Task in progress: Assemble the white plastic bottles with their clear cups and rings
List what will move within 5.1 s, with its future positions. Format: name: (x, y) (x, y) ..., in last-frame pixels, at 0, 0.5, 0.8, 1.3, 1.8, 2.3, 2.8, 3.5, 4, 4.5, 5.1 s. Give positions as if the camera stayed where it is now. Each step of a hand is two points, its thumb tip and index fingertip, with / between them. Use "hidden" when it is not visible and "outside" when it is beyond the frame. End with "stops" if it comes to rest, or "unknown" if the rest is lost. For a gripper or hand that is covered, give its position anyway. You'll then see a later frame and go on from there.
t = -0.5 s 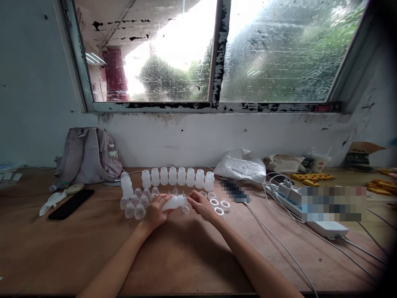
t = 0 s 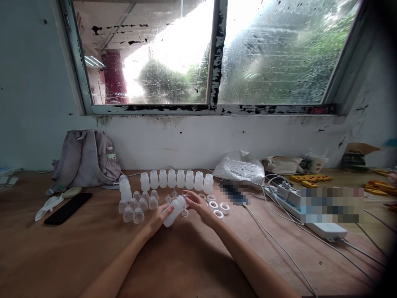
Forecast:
white plastic bottle: (173, 213) (175, 219) (176, 224) (180, 217) (176, 208) (182, 202) (191, 197) (187, 206) (188, 209) (187, 211) (159, 188)
white ring with clear nipple: (181, 201) (182, 206) (184, 210) (183, 204) (174, 194) (173, 190) (179, 194) (174, 205) (176, 210) (175, 211) (152, 176)
clear dome cup: (153, 203) (153, 203) (153, 203) (153, 203) (153, 203) (152, 202) (160, 193) (166, 205) (169, 211) (169, 212) (149, 171)
left hand: (174, 206)/(178, 209) (179, 212)/(183, 216) (183, 222)/(185, 222) (187, 223)/(184, 209) (171, 204)/(175, 204) (155, 202)/(158, 192) (157, 193)/(156, 190) (169, 206)/(168, 201) (175, 215)/(173, 208) (176, 215)/(175, 206) (152, 175)/(150, 169)
right hand: (187, 198)/(184, 193) (185, 201)/(182, 199) (182, 202)/(177, 201) (182, 202)/(180, 203) (175, 213)/(177, 204) (185, 201)/(186, 197) (196, 193)/(197, 192) (192, 199)/(192, 198) (194, 200)/(193, 202) (194, 201)/(194, 203) (182, 206)/(181, 205)

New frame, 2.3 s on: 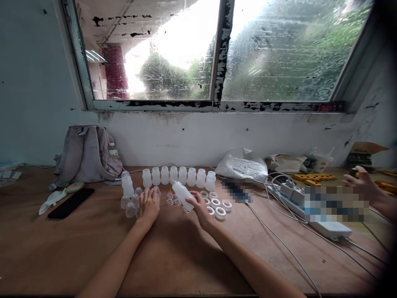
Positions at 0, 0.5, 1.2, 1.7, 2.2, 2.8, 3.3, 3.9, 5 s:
white plastic bottle: (185, 199) (194, 194) (190, 203) (191, 206) (190, 208) (162, 184) (137, 178) (138, 182) (138, 182)
white ring with clear nipple: (176, 186) (182, 191) (177, 202) (179, 206) (178, 208) (155, 172) (137, 167) hidden (137, 173)
clear dome cup: (155, 198) (163, 190) (169, 202) (172, 207) (172, 208) (152, 167) (137, 163) (137, 169) (136, 170)
left hand: (158, 198)/(160, 189) (160, 190)/(159, 186) (172, 202)/(171, 197) (178, 212)/(176, 204) (179, 211)/(178, 203) (155, 171)/(153, 166) (141, 166)/(137, 162) (139, 172)/(135, 166) (187, 211)/(187, 209)
right hand: (188, 198)/(189, 194) (199, 190)/(200, 189) (195, 196)/(195, 195) (197, 197)/(196, 199) (197, 198)/(196, 200) (185, 203)/(184, 202) (183, 210)/(182, 208) (184, 210)/(182, 208) (204, 201)/(206, 202)

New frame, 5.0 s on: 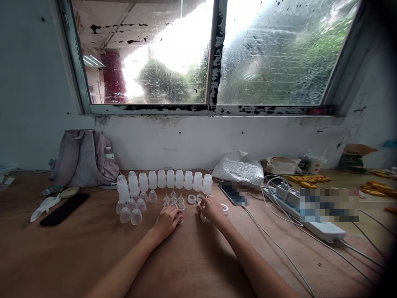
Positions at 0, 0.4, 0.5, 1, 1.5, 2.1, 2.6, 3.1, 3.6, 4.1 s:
white plastic ring: (202, 204) (177, 210) (176, 215) (179, 216) (177, 213) (181, 211) (182, 213) (181, 211) (171, 209) (181, 198)
clear silicone nipple: (181, 214) (181, 214) (181, 214) (178, 219) (176, 212) (181, 209) (182, 210) (181, 208) (174, 208) (186, 200)
left hand: (183, 216)/(183, 213) (169, 205)/(173, 202) (169, 205)/(173, 204) (178, 215)/(179, 214) (176, 208)/(176, 210) (176, 213)/(181, 206) (177, 218)/(182, 207) (178, 216)/(180, 210) (168, 207)/(172, 206) (147, 182)/(144, 174)
right hand: (200, 204)/(202, 206) (182, 213)/(180, 214) (182, 218)/(179, 216) (182, 221)/(182, 212) (180, 217)/(178, 211) (185, 210)/(186, 207) (186, 211)/(184, 206) (183, 213)/(180, 206) (179, 209)/(177, 209) (187, 200)/(187, 202)

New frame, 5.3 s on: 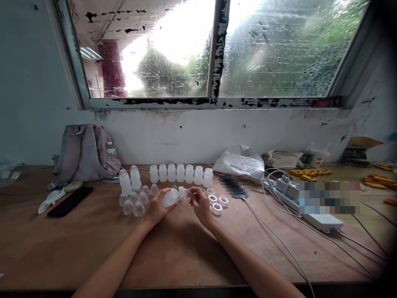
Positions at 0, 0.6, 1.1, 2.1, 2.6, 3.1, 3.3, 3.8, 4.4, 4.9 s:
white plastic bottle: (170, 198) (172, 199) (172, 199) (172, 203) (173, 213) (172, 211) (175, 212) (176, 215) (174, 215) (175, 218)
white plastic ring: (182, 191) (182, 195) (181, 195) (180, 195) (181, 199) (180, 197) (183, 198) (182, 200) (180, 199) (181, 203)
left hand: (175, 204)/(171, 189) (173, 203)/(173, 193) (173, 203)/(173, 193) (178, 207)/(178, 196) (176, 201)/(183, 205) (176, 201)/(181, 204) (181, 206)/(183, 202) (182, 213)/(184, 208) (182, 212)/(185, 209) (182, 216)/(186, 213)
right hand: (190, 192)/(189, 192) (189, 194)/(187, 195) (188, 193)/(187, 196) (184, 196)/(181, 188) (186, 196)/(180, 193) (185, 197)/(181, 195) (184, 197)/(184, 197) (184, 198)/(180, 199) (185, 198)/(180, 200) (185, 199)/(177, 199)

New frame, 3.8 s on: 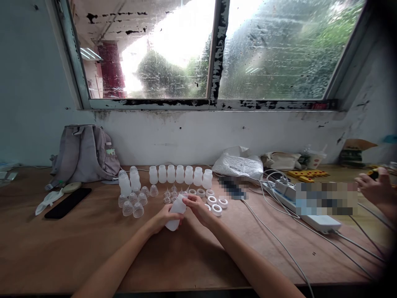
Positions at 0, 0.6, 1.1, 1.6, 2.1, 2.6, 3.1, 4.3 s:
white plastic bottle: (176, 216) (175, 216) (175, 220) (174, 205) (180, 197) (184, 199) (190, 194) (184, 201)
clear dome cup: (138, 210) (138, 210) (138, 210) (138, 210) (138, 210) (143, 214) (164, 192) (165, 199)
white plastic ring: (182, 201) (180, 200) (181, 204) (174, 192) (168, 189) (171, 195) (178, 190) (171, 200)
clear silicone nipple: (184, 196) (182, 194) (183, 198) (174, 187) (164, 187) (165, 193) (173, 189) hidden
left hand: (182, 215)/(184, 210) (182, 213)/(185, 210) (182, 218)/(186, 214) (178, 204)/(176, 197) (169, 202)/(168, 196) (145, 214)/(148, 207) (161, 184)/(160, 186) (165, 195)/(164, 193)
right hand: (184, 199)/(180, 200) (185, 199)/(179, 201) (185, 200)/(177, 200) (183, 200)/(177, 194) (186, 195)/(184, 193) (190, 193)/(186, 194) (196, 189)/(194, 191) (184, 200)/(184, 199)

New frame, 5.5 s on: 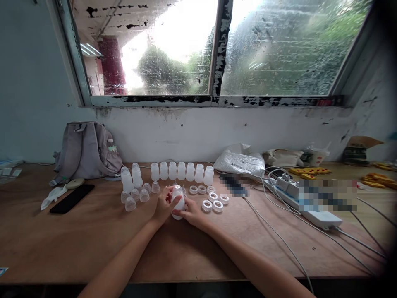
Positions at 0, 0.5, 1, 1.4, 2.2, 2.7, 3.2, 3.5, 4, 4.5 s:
white plastic bottle: (178, 207) (178, 207) (159, 173) (147, 171) stops
clear dome cup: (177, 191) (177, 191) (154, 158) (146, 159) (147, 164) stops
white plastic ring: (177, 196) (178, 196) (156, 163) (146, 163) (146, 165) stops
white plastic ring: (213, 196) (213, 196) (213, 196) (213, 196) (213, 196) (213, 196) (211, 194) (210, 193) (185, 200) (182, 207)
clear silicone nipple: hidden hidden (176, 196) (176, 196) (176, 196) (176, 196) (176, 196) (177, 200) (181, 211) (182, 210)
left hand: (180, 196)/(178, 190) (179, 198)/(178, 192) (159, 161)/(156, 155) (150, 162)/(146, 158) (151, 169)/(151, 164) (169, 197)/(169, 195) (171, 193)/(171, 193) (177, 199)/(178, 199) (174, 195)/(177, 196) (180, 206)/(182, 206)
right hand: (175, 212)/(174, 202) (175, 213)/(174, 201) (178, 206)/(180, 194) (179, 205)/(181, 194) (180, 206)/(179, 197) (185, 204)/(181, 195) (206, 192)/(208, 189) (208, 195)/(210, 192) (185, 204)/(184, 197) (182, 213)/(180, 203)

